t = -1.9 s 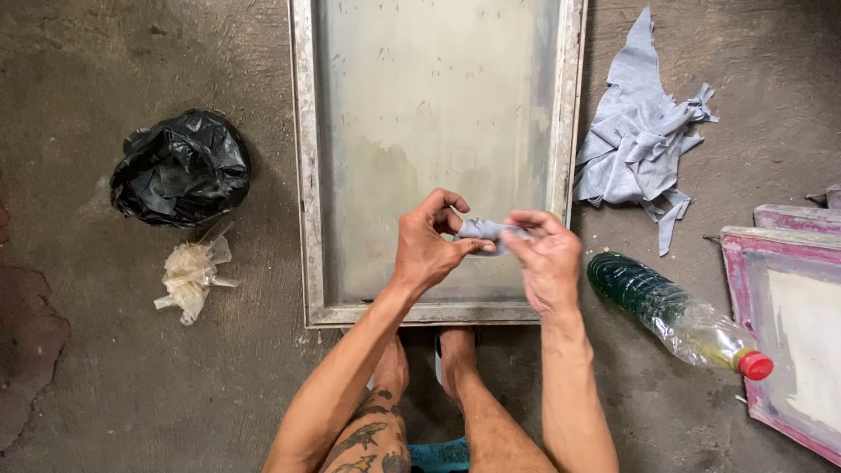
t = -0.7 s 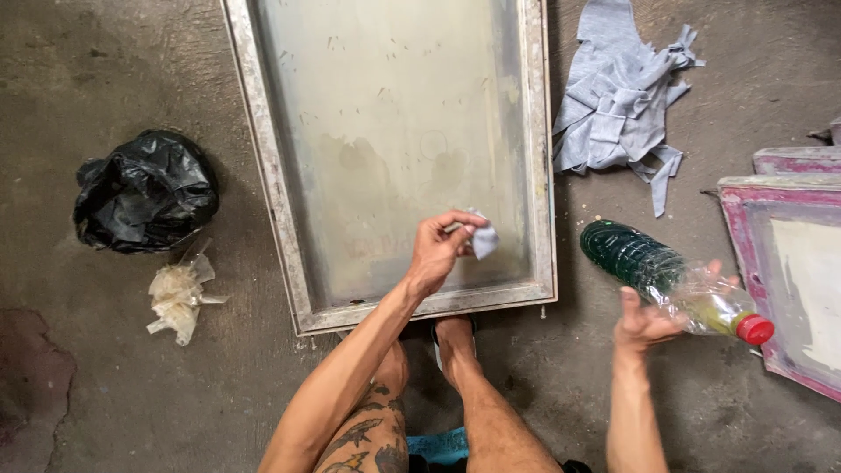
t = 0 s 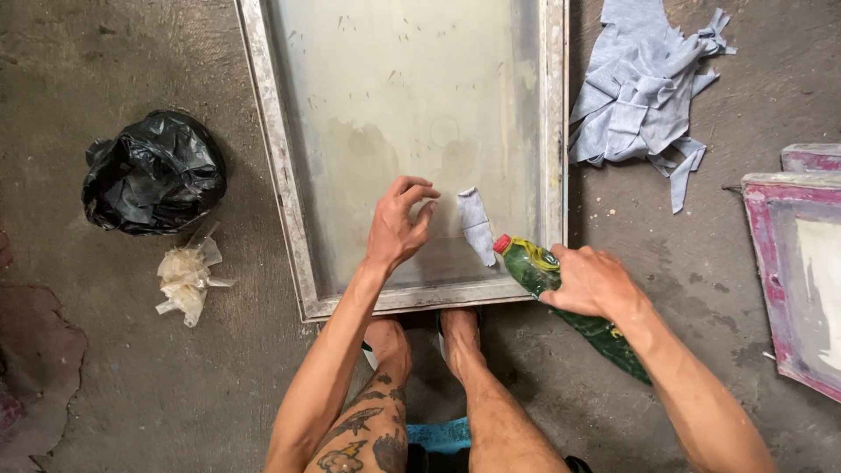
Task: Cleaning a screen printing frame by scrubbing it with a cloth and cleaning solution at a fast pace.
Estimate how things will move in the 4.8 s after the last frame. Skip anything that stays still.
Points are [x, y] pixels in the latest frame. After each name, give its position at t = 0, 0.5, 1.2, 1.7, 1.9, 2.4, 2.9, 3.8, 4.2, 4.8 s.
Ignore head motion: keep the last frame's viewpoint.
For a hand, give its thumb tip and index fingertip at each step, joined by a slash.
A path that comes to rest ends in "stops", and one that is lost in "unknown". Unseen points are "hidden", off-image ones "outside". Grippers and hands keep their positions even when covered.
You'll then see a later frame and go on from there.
small grey-blue cloth: [476, 226] [476, 226] [476, 226] [464, 215] [459, 216] [409, 251] [416, 258] [412, 260] [398, 264] [400, 258]
plastic bottle of green liquid with red cap: [573, 301] [581, 317] [675, 311] [685, 308] stops
left hand: [431, 204]/[437, 197] [426, 218]/[430, 212] [291, 244]/[288, 241] stops
right hand: [544, 305]/[554, 267] [540, 313]/[565, 286] [666, 311]/[723, 312] [469, 226]/[463, 213] [455, 231]/[448, 222] [417, 265]/[409, 264] [431, 265]/[423, 259] [418, 269]/[422, 270] [401, 272]/[406, 269] [404, 263]/[408, 263]

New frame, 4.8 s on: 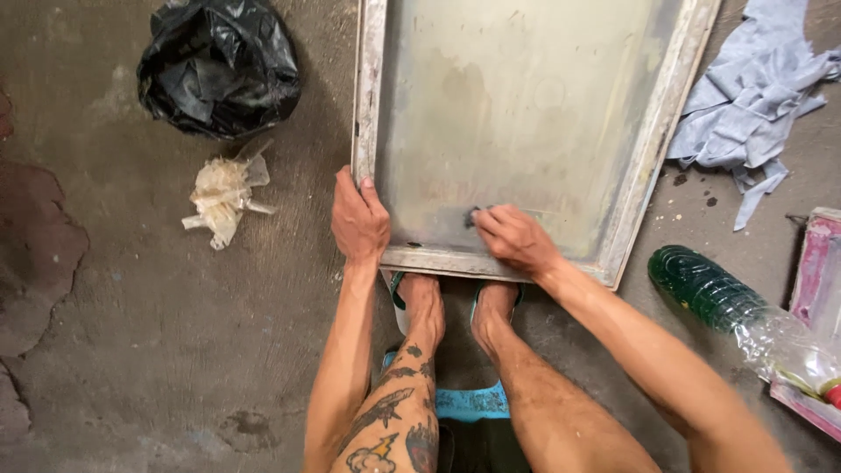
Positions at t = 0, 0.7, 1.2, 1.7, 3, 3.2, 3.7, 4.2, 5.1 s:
small grey-blue cloth: [473, 218] [485, 207] [485, 205] [513, 218] [544, 224] [540, 222] [527, 229] [546, 213] [551, 210]
right hand: [480, 224]/[481, 225] [491, 217]/[491, 219] [498, 215]/[497, 215] [525, 229]/[525, 226] [558, 237]/[551, 228] [543, 232]/[541, 221] [526, 239]/[518, 229] [556, 212]/[579, 208] [559, 210]/[560, 213]

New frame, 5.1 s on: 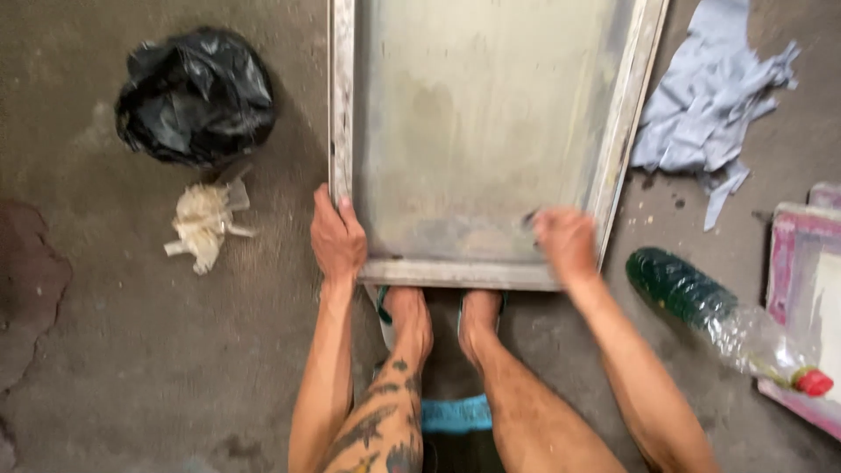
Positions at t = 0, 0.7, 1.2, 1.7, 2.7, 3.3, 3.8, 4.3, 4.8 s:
small grey-blue cloth: [531, 221] [531, 230] [540, 218] [526, 216] [494, 229] [480, 228] [482, 225] [493, 207] [489, 215]
right hand: [537, 220]/[539, 223] [539, 232]/[540, 234] [547, 216]/[552, 224] [526, 215]/[527, 215] [497, 225]/[500, 225] [486, 228]/[488, 229] [488, 217]/[495, 223] [492, 212]/[495, 211] [489, 223]/[484, 219]

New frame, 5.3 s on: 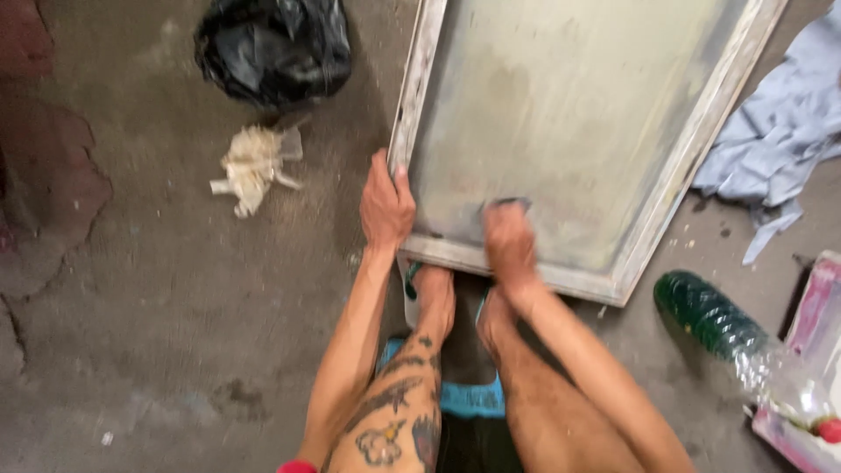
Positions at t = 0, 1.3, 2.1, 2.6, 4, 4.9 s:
small grey-blue cloth: [506, 208] [496, 193] [483, 186] [467, 181] [499, 200] [477, 183]
right hand: [493, 214]/[491, 220] [477, 210]/[471, 205] [469, 211]/[459, 206] [464, 209]/[445, 194] [478, 267]/[489, 217] [436, 241]/[446, 188]

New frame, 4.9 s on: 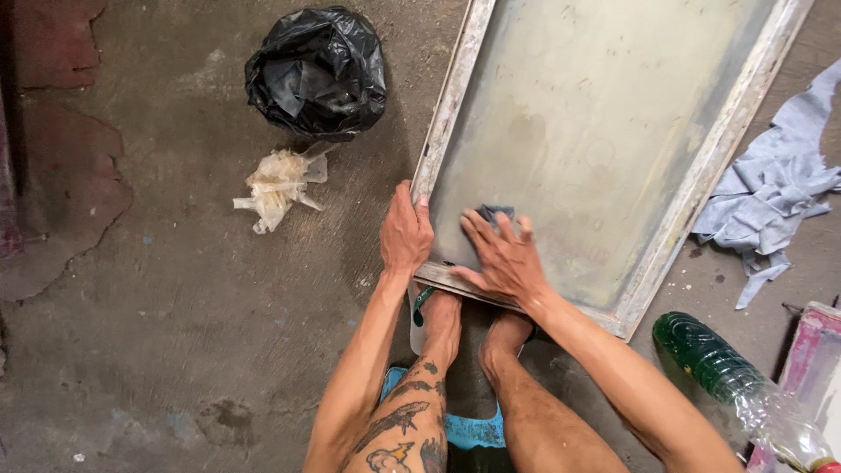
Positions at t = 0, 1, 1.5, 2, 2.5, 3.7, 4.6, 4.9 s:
small grey-blue cloth: [494, 215] [497, 242] [490, 228] [541, 250] [588, 271] [496, 264] [509, 271] [530, 261]
right hand: [452, 268]/[464, 218] [475, 299]/[487, 254] [449, 283]/[458, 234] [529, 311]/[548, 268] [593, 288]/[588, 286] [487, 266]/[490, 263] [521, 282]/[507, 275] [541, 264]/[530, 263]

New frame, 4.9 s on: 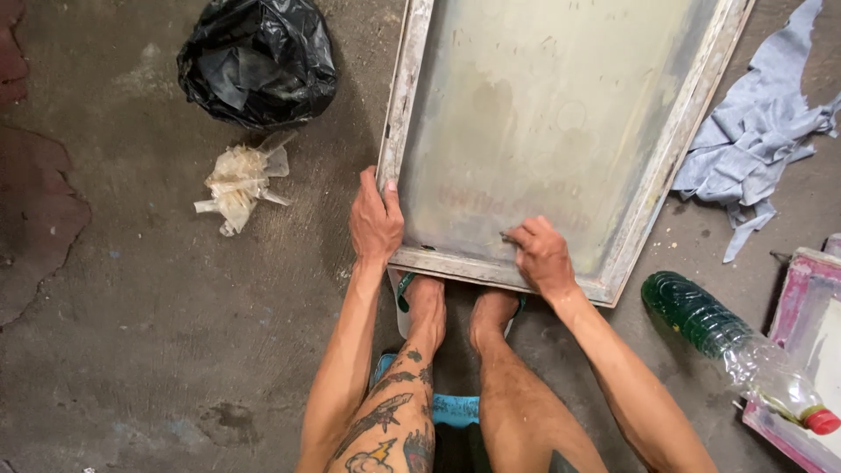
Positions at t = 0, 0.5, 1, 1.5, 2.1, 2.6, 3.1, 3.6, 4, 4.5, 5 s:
small grey-blue cloth: [509, 238] [506, 260] [527, 252] [548, 245] [576, 230] [512, 219] [498, 197] [483, 174] [451, 194] [542, 215] [599, 217]
right hand: [520, 240]/[509, 239] [507, 260]/[507, 262] [553, 278]/[552, 271] [550, 250]/[549, 249] [573, 235]/[572, 232] [517, 225]/[515, 231] [488, 219]/[489, 228] [487, 179]/[487, 179] [455, 203]/[456, 208] [546, 219]/[545, 226] [602, 223]/[599, 222]

